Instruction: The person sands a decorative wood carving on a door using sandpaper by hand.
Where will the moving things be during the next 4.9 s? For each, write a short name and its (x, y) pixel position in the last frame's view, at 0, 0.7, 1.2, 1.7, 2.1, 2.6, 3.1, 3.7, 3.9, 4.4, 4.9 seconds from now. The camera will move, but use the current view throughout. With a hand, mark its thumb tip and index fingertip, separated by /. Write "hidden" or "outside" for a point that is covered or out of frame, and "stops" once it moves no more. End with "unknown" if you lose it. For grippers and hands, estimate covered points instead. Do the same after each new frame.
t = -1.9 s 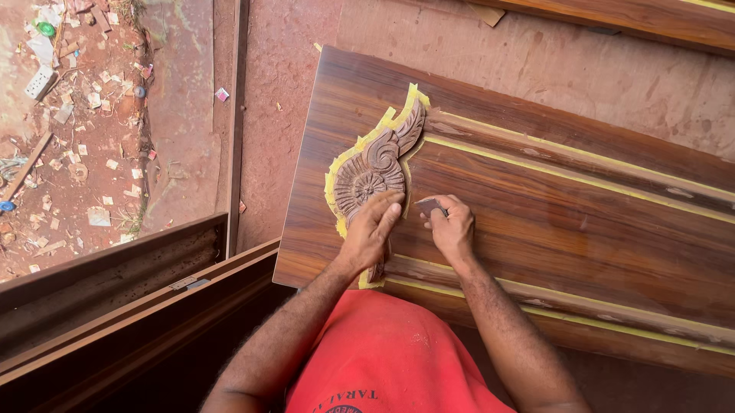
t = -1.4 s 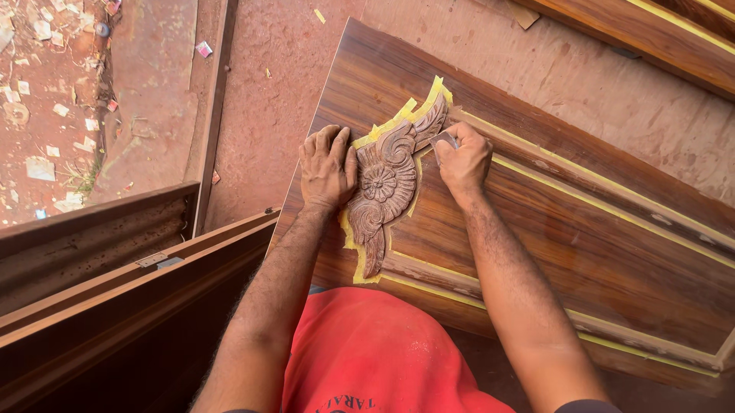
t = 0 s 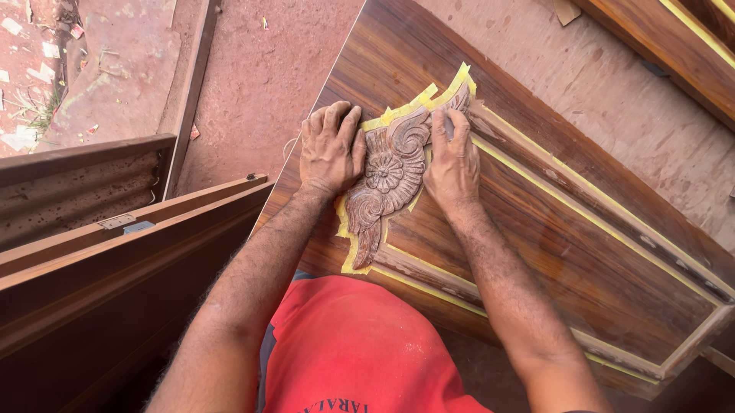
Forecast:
small folded piece of sandpaper: (448, 126) (451, 116) (455, 113) (447, 159) (482, 159) (451, 121) (461, 126) (462, 97) (463, 88) (463, 67) (445, 91)
left hand: (364, 131)/(359, 105) (363, 131)/(358, 104) (363, 130)/(358, 104) (363, 128)/(358, 102) (362, 126)/(357, 102) (359, 118)/(357, 93) (365, 120)/(369, 101) (419, 106)/(430, 94) (416, 104)/(437, 86) (447, 100)/(455, 74) (458, 82)/(454, 73)
right hand: (442, 150)/(440, 105) (436, 158)/(434, 114) (429, 154)/(436, 111) (460, 166)/(454, 148) (485, 156)/(494, 134) (456, 103)/(462, 103) (469, 102)/(468, 105) (509, 159)/(536, 139) (527, 154)/(557, 142) (511, 158)/(540, 145) (505, 152)/(536, 139)

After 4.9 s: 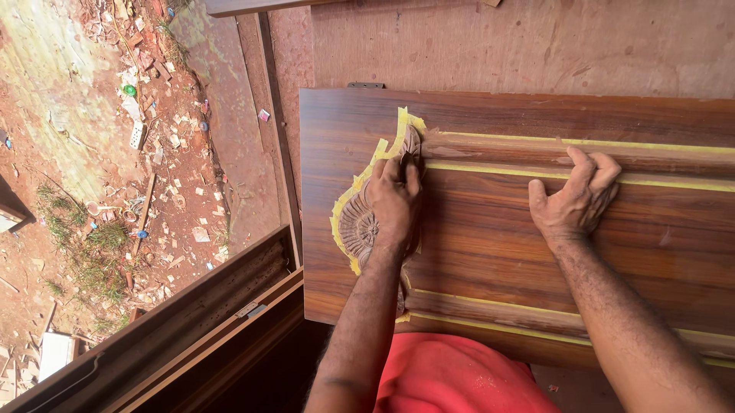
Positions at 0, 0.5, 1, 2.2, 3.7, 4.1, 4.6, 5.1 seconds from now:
small folded piece of sandpaper: (404, 165) (384, 128) (400, 148) (407, 156) (405, 162) (400, 156) (396, 151) (404, 157)
left hand: (413, 151)/(407, 143) (393, 129)/(395, 132) (407, 148)/(401, 145) (422, 166)/(405, 155) (403, 165)/(392, 162) (405, 163)/(398, 159) (397, 162)/(389, 156) (406, 161)/(399, 158)
right hand: (542, 177)/(574, 150) (541, 180)/(570, 155) (537, 186)/(569, 161) (519, 196)/(555, 178) (510, 204)/(548, 179) (504, 204)/(546, 177) stops

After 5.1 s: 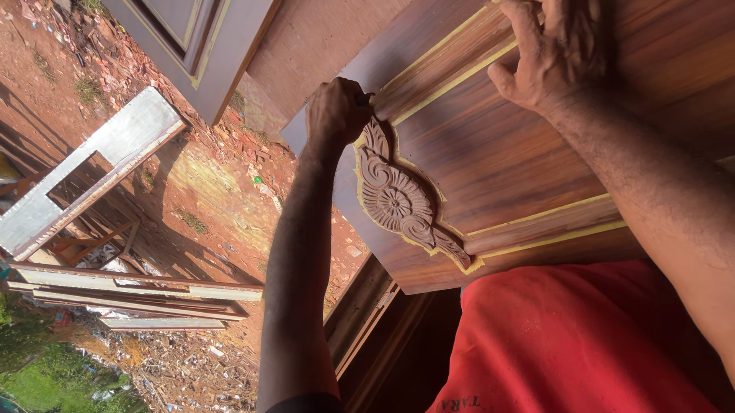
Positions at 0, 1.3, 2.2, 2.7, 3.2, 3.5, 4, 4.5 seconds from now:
small folded piece of sandpaper: (366, 99) (362, 106) (359, 105) (361, 112) (363, 119) (357, 123) (340, 111) hidden
left hand: (370, 101)/(364, 102) (362, 113)/(358, 119) (369, 107)/(357, 119) (371, 107)/(368, 108) (373, 113)/(365, 123) (371, 118)/(363, 132) (349, 98)/(349, 105) (376, 117)/(373, 115)
right hand: (499, 69)/(510, 8) (500, 69)/(517, 19) (502, 63)/(515, 2) (502, 62)/outside (500, 63)/outside (499, 61)/outside (501, 63)/(511, 4) (504, 62)/outside

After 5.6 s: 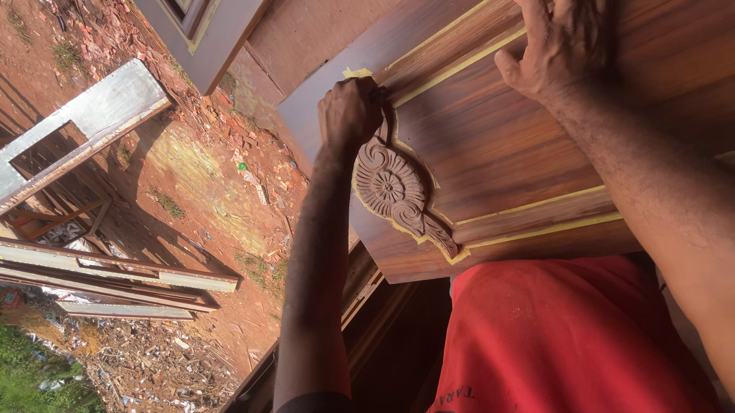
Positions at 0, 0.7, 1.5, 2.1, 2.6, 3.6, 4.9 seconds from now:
small folded piece of sandpaper: hidden (372, 101) hidden hidden hidden (396, 180) (356, 122)
left hand: (382, 89)/(373, 98) (380, 107)/(371, 110) (372, 118)/(371, 117) (362, 123)/(364, 121) (387, 126)/(384, 125) (388, 203)/(386, 171) (339, 189)/(321, 181)
right hand: (506, 57)/outside (511, 55)/outside (516, 53)/outside (516, 50)/outside (519, 48)/outside (405, 185)/(384, 162) (366, 135)/(359, 125)

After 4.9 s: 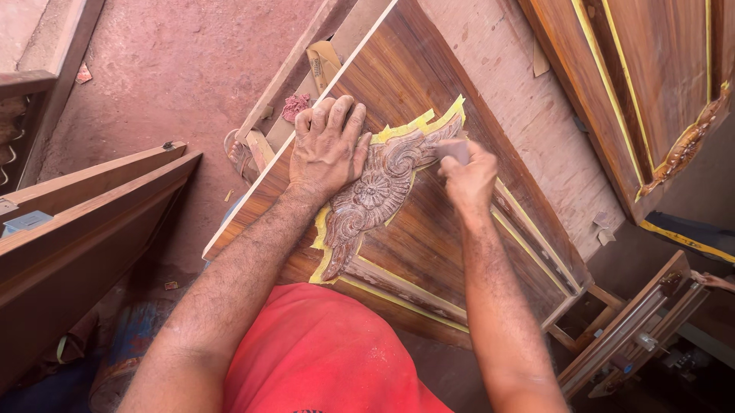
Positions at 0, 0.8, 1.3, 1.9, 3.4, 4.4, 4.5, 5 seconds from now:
small folded piece of sandpaper: (452, 151) (446, 145) (450, 145) (450, 150) (470, 127) (461, 113) (462, 115) (489, 113)
right hand: (445, 163)/(441, 148) (446, 143)/(445, 143) (448, 148)/(446, 140) (449, 151)/(452, 151) (476, 131)/(463, 130) (459, 123)/(465, 115) (460, 126)/(467, 119) (477, 123)/(484, 120)

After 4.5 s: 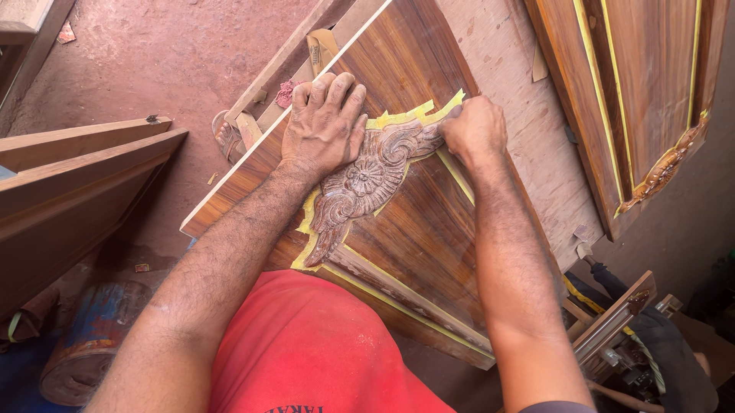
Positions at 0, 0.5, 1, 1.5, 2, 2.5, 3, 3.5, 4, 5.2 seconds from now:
small folded piece of sandpaper: (452, 114) (477, 115) (464, 102) (463, 114) (446, 137) (452, 143) (441, 140) (435, 141) (450, 129) (444, 149)
right hand: (449, 124)/(456, 119) (466, 123)/(472, 121) (465, 106)/(468, 108) (459, 119)/(465, 118) (452, 128)/(449, 124) (447, 151)/(438, 145) (438, 132)/(437, 140) (435, 129)/(431, 138) (451, 117)/(455, 129) (455, 137)/(452, 138)

